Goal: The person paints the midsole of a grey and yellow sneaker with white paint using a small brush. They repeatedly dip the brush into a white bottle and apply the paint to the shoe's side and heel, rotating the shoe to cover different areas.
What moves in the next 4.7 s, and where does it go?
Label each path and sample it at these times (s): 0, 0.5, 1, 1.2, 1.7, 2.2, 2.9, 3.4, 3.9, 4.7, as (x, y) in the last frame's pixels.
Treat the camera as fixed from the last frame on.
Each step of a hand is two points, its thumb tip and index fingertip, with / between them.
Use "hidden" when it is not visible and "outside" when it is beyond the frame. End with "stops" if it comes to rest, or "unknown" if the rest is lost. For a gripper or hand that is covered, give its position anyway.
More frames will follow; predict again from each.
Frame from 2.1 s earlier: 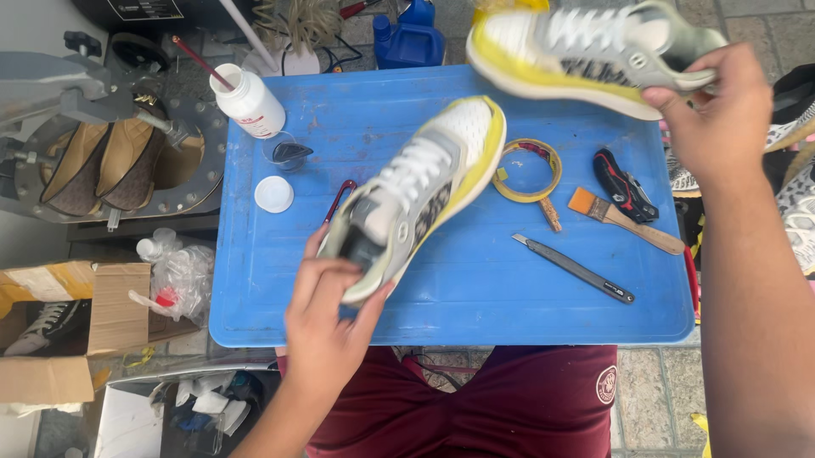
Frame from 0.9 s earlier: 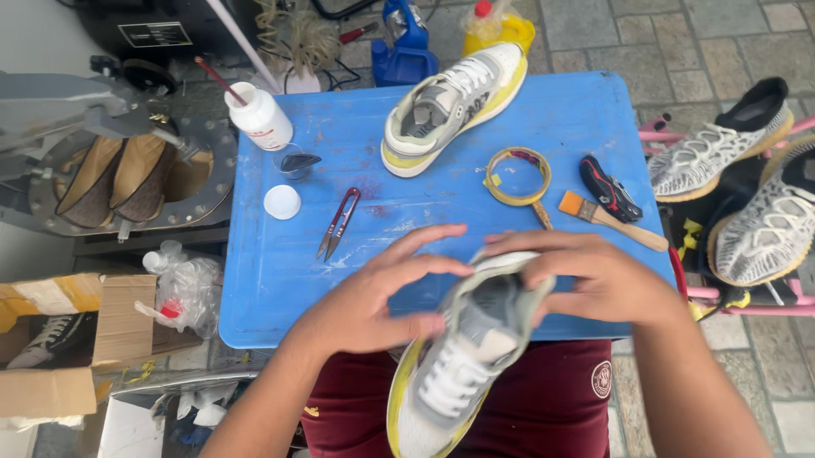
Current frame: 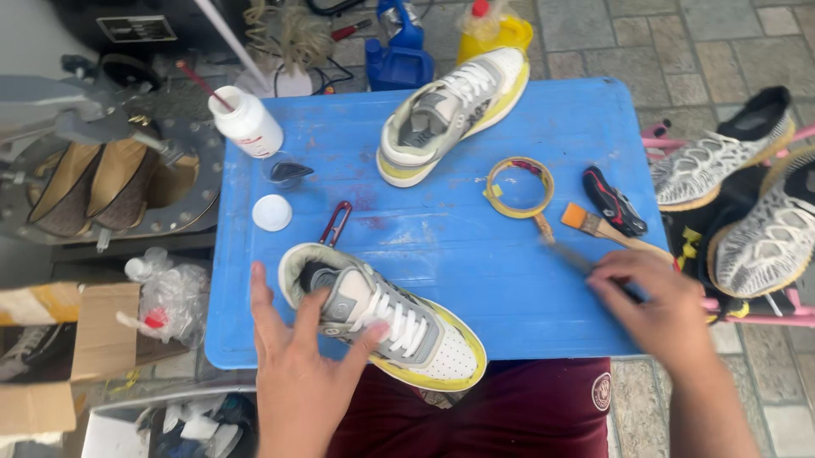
grey and yellow sneaker: (379, 317) (399, 314) (395, 295) stops
slim grey utility knife: (591, 268) (595, 137) stops
yellow tape roll: (520, 187) (520, 187) (543, 127) (597, 82) (594, 92) stops
small tan stick: (544, 229) (544, 229) (544, 229) (544, 229) (533, 214) (604, 100) (591, 99) stops
red thread snips: (332, 232) (332, 232) (332, 232) (332, 232) (332, 232) (322, 229) (338, 198) stops
black and red folding knife: (614, 201) (614, 201) (614, 201) (614, 201) (614, 201) (614, 201) (564, 150) (553, 133) stops
wide wooden brush with orange bristles: (613, 233) (613, 233) (613, 233) (613, 233) (613, 233) (613, 233) (613, 233) (600, 221) (594, 190) (599, 186)
white paint bottle: (248, 123) (248, 123) (248, 123) (248, 123) (248, 123) (248, 123) (248, 123) (248, 123) (210, 111) (499, 170)
thin red paintbrush: (213, 92) (213, 92) (213, 92) (213, 92) (213, 92) (213, 92) (213, 92) (213, 92) (152, 88) (554, 148)
left hand: (379, 326)/(326, 289) (366, 345)/(342, 321) (391, 336)/(357, 329) (393, 332)/(359, 323) (270, 278)/(260, 272) (319, 265)/(306, 244) (330, 224)/(335, 213) (240, 136)/(176, 105) (241, 120)/(189, 91) (501, 209)/(490, 150)
right hand: (592, 281)/(601, 271) (600, 144)/(606, 139) (550, 169)/(565, 152) (588, 115)/(609, 104) (535, 217)/(532, 202) (603, 106)/(595, 102) (556, 166)/(562, 142) (600, 235)/(600, 223) (592, 203)/(591, 194) (533, 176)/(542, 126)

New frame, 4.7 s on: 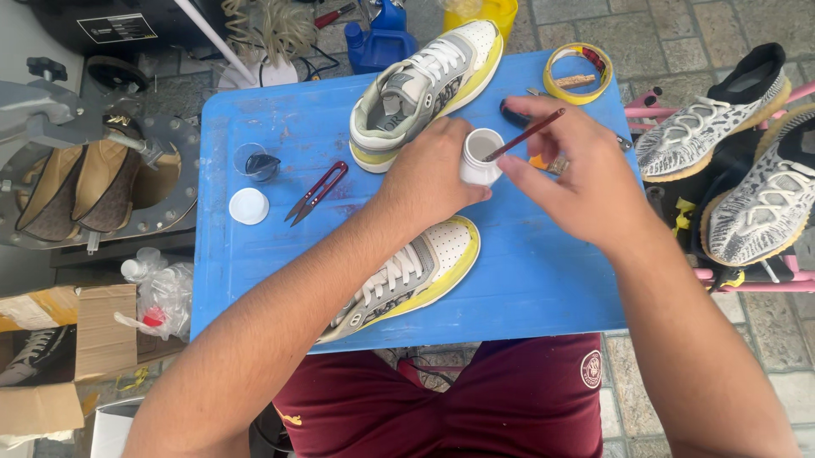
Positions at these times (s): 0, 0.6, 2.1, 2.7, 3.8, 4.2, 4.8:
thin red paintbrush: (522, 136) (507, 117) (514, 192) (556, 132) (597, 131) (559, 103) (509, 120)
left hand: (484, 200)/(470, 141) (485, 196)/(480, 128) (490, 202)/(473, 152) (487, 192)/(468, 117) (487, 190)/(472, 124) (487, 191)/(472, 123) (489, 191)/(472, 117)
right hand: (510, 165)/(516, 113) (493, 127)/(496, 127) (499, 204)/(503, 194) (563, 115)/(557, 132) (607, 112)/(600, 119) (578, 79)/(574, 102) (504, 108)/(513, 118)

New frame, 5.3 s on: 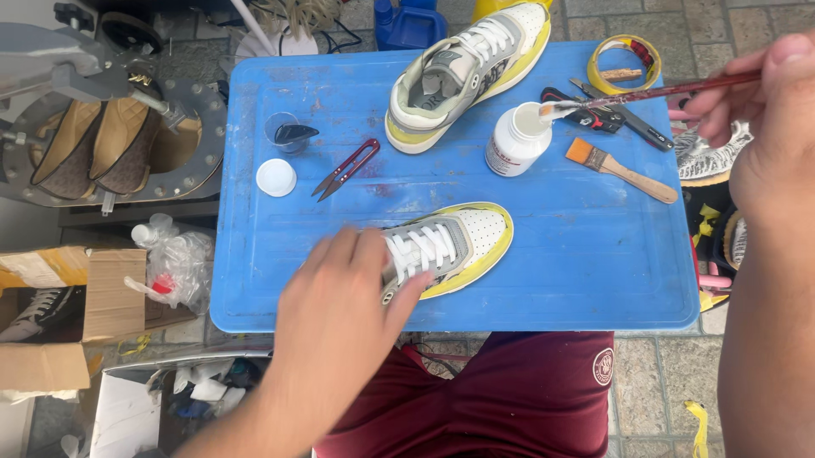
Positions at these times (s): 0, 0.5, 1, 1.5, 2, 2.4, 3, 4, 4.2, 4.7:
grey and yellow sneaker: (414, 256) (396, 261) (397, 250) (397, 252) (396, 251) (399, 252) stops
thin red paintbrush: (662, 92) (665, 124) (670, 126) (676, 140) (676, 140) (580, 275) (577, 294) (580, 282) (610, 269) (605, 268)
left hand: (425, 279)/(382, 262) (384, 293)/(359, 280) (367, 239)/(345, 238) (387, 265)/(343, 250) (392, 266)/(346, 248) stops
right hand: (788, 69)/(733, 99) (781, 128)/(726, 146) (776, 145)/(726, 161) (775, 153)/(729, 168) (802, 155)/(746, 177) (667, 262)/(632, 284) (648, 289)/(622, 293) (657, 272)/(629, 289) (689, 263)/(657, 276) (682, 257)/(652, 274)

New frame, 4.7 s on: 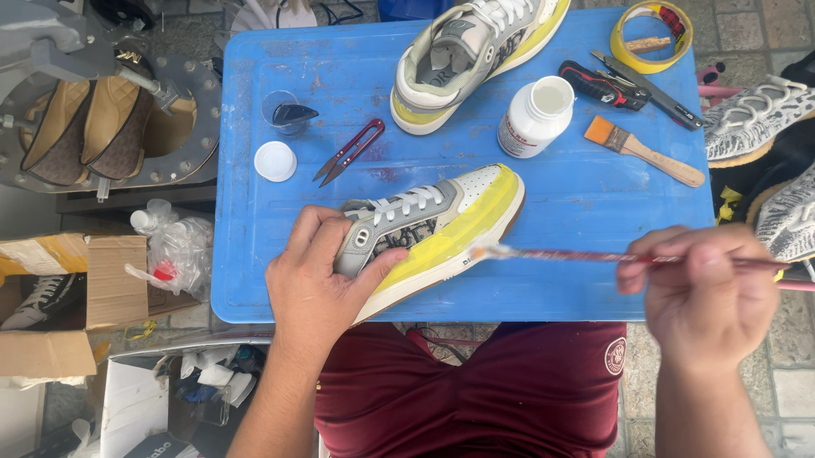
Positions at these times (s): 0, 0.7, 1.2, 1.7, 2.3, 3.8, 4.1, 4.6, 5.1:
grey and yellow sneaker: (413, 238) (410, 237) (411, 237) (413, 238) (394, 249) (393, 248) (393, 247) (399, 270) (398, 268)
thin red paintbrush: (629, 258) (627, 250) (635, 270) (623, 249) (647, 231) (661, 282) (658, 276) (670, 253) (647, 262)
left hand: (406, 255)/(353, 235) (401, 248)/(350, 229) (399, 249)/(350, 228) (401, 255)/(354, 235) (378, 266)/(335, 236) (378, 263)/(337, 233) (377, 259)/(338, 228) (381, 300)/(344, 265) (376, 294)/(337, 253)
right hand: (717, 248)/(681, 266) (711, 241)/(678, 259) (720, 270)/(685, 268) (726, 240)/(676, 265) (738, 222)/(689, 251) (725, 308)/(695, 283) (731, 299)/(696, 280) (778, 256)/(723, 269) (731, 259)/(691, 269)

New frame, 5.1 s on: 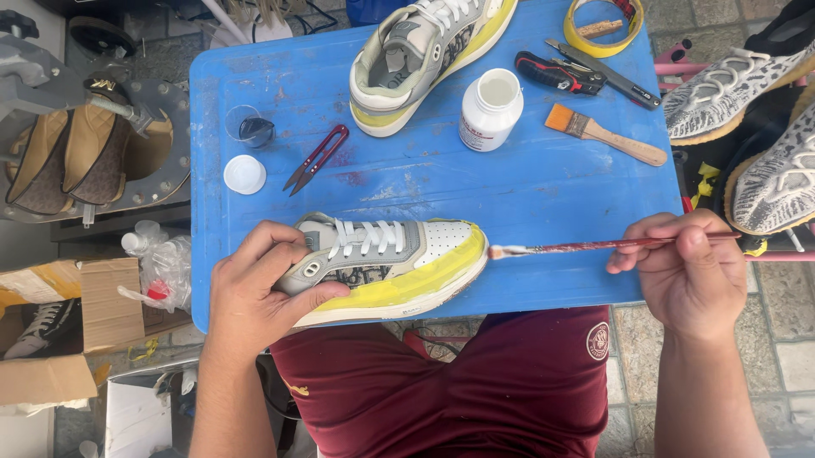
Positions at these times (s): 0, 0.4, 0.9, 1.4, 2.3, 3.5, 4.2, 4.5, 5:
grey and yellow sneaker: (367, 267) (363, 273) (365, 284) (365, 287) (358, 261) (363, 254) (372, 256) stops
thin red paintbrush: (615, 244) (684, 144) (540, 66) (550, 58) (662, 73) (658, 278) (655, 266) (683, 276) (693, 289)
left hand: (346, 294)/(306, 256) (352, 315)/(315, 293) (359, 334)/(326, 318) (360, 329)/(303, 299) (332, 238)/(291, 222) (340, 229)/(302, 212) (349, 243)/(307, 218) stops
right hand: (694, 235)/(658, 248) (807, 188)/(742, 182) (537, 38)/(554, 66) (554, 26)/(562, 62) (772, 56)/(717, 89) (786, 261)/(731, 266) (769, 234)/(724, 251) (805, 252)/(754, 269) outside/(774, 288)

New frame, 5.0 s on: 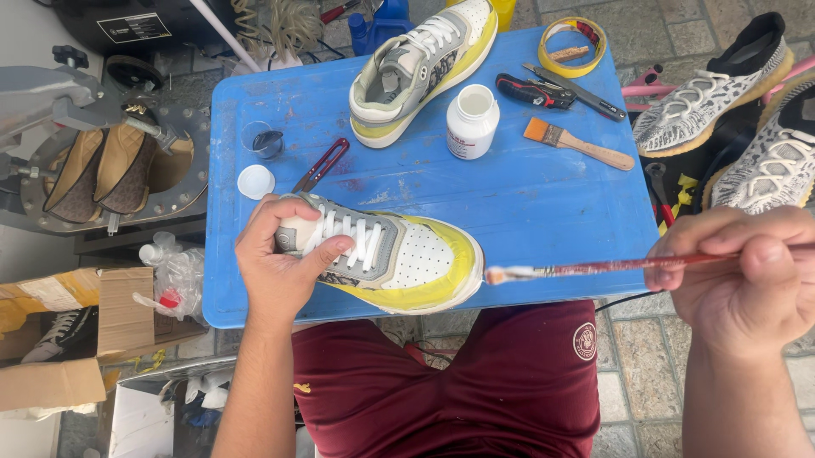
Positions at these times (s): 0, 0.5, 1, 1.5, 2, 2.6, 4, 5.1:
thin red paintbrush: (651, 263) (632, 257) (618, 290) (615, 256) (603, 279) (623, 239) (508, 76) (573, 182)
left hand: (351, 240)/(314, 217) (351, 252)/(315, 225) (348, 246)/(313, 221) (345, 245)/(316, 228) (348, 243)/(320, 226) (355, 241)/(328, 230) (409, 221)/(370, 203) (369, 208)/(343, 200)
right hand: (759, 246)/(716, 256) (726, 232)/(684, 246) (707, 263)/(663, 273) (710, 224)/(668, 241) (695, 236)/(654, 257) (724, 210)/(676, 228) (498, 50)/(517, 69) (666, 146)/(629, 182)

